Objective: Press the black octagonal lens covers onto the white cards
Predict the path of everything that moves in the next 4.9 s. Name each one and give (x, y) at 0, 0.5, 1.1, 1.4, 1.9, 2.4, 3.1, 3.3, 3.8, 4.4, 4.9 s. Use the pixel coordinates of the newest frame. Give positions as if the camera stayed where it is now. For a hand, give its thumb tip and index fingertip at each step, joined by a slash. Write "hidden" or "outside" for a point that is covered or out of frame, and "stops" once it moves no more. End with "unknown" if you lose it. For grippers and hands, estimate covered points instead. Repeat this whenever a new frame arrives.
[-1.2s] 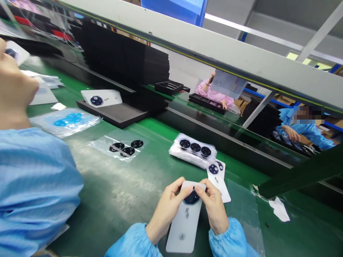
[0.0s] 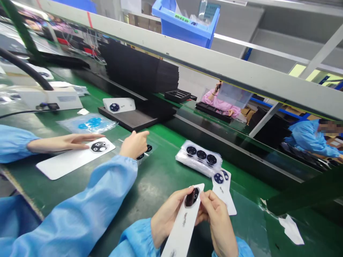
white card with black octagonal lens cover: (183, 223) (184, 223) (206, 220) (203, 220) (202, 220) (202, 220) stops
left hand: (197, 187)/(196, 199) (197, 188)/(198, 198) (200, 187)/(205, 194) (200, 187)/(195, 196) (200, 187)/(194, 197) (200, 188)/(195, 197) (200, 188)/(195, 198) (200, 188)/(193, 198) stops
right hand: (201, 191)/(198, 204) (202, 192)/(199, 205) (211, 192)/(212, 202) (214, 193)/(215, 206) (215, 195)/(217, 209) (214, 193)/(216, 207) stops

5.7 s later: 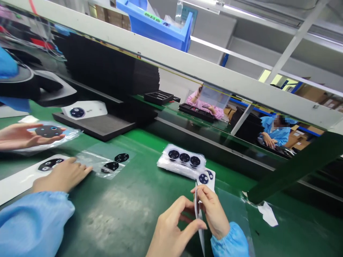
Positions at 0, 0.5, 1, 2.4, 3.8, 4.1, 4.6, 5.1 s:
white card with black octagonal lens cover: (199, 218) (200, 221) (205, 215) (208, 210) (175, 238) (175, 238) (193, 232) (192, 232)
left hand: (204, 221)/(197, 218) (205, 219)/(197, 217) (192, 198)/(191, 205) (208, 218)/(202, 209) (192, 194)/(193, 193) (192, 194)/(191, 192) (188, 185)/(183, 196) (188, 186)/(184, 196)
right hand: (198, 187)/(193, 195) (196, 188)/(191, 196) (206, 192)/(201, 200) (200, 187)/(197, 197) (196, 214)/(191, 220) (196, 213)/(193, 219) (202, 221)/(204, 227) (201, 223)/(203, 229)

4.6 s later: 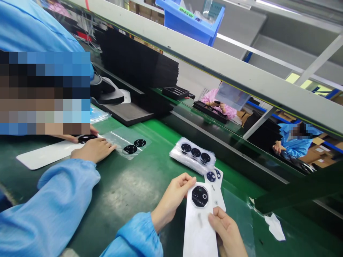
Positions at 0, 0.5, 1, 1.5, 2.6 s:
white card with black octagonal lens cover: (200, 221) (200, 221) (200, 221) (213, 200) (274, 192)
left hand: (199, 178)/(193, 187) (199, 178)/(193, 187) (199, 178)/(194, 186) (186, 167)/(184, 167) (211, 220)/(214, 205)
right hand: (209, 214)/(209, 220) (208, 216)/(209, 221) (209, 214)/(210, 221) (227, 209)/(223, 211) (221, 172)/(222, 169)

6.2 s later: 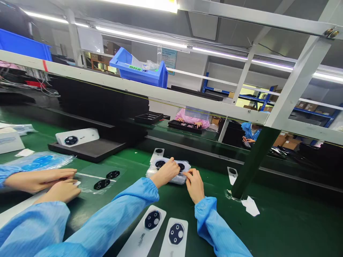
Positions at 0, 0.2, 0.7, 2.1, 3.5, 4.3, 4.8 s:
clear plastic sheet of black lens covers: (170, 166) (170, 166) (171, 166) (200, 221) (219, 236) (218, 226) (201, 245)
right hand: (189, 178)/(181, 174) (189, 178)/(181, 173) (188, 180)/(181, 174) (209, 201)/(204, 206) (214, 218)/(212, 217) (237, 200)/(236, 206) (232, 210)/(225, 205)

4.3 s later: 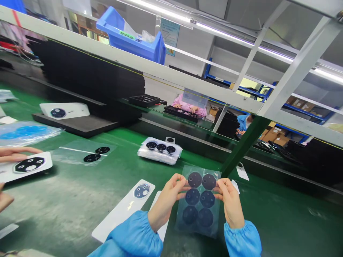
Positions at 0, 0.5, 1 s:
clear plastic sheet of black lens covers: (199, 200) (181, 212) (195, 211)
left hand: (189, 179)/(184, 185) (198, 181)/(201, 183) (187, 173)/(187, 183)
right hand: (219, 179)/(218, 185) (213, 186)/(208, 182) (207, 199)/(206, 197)

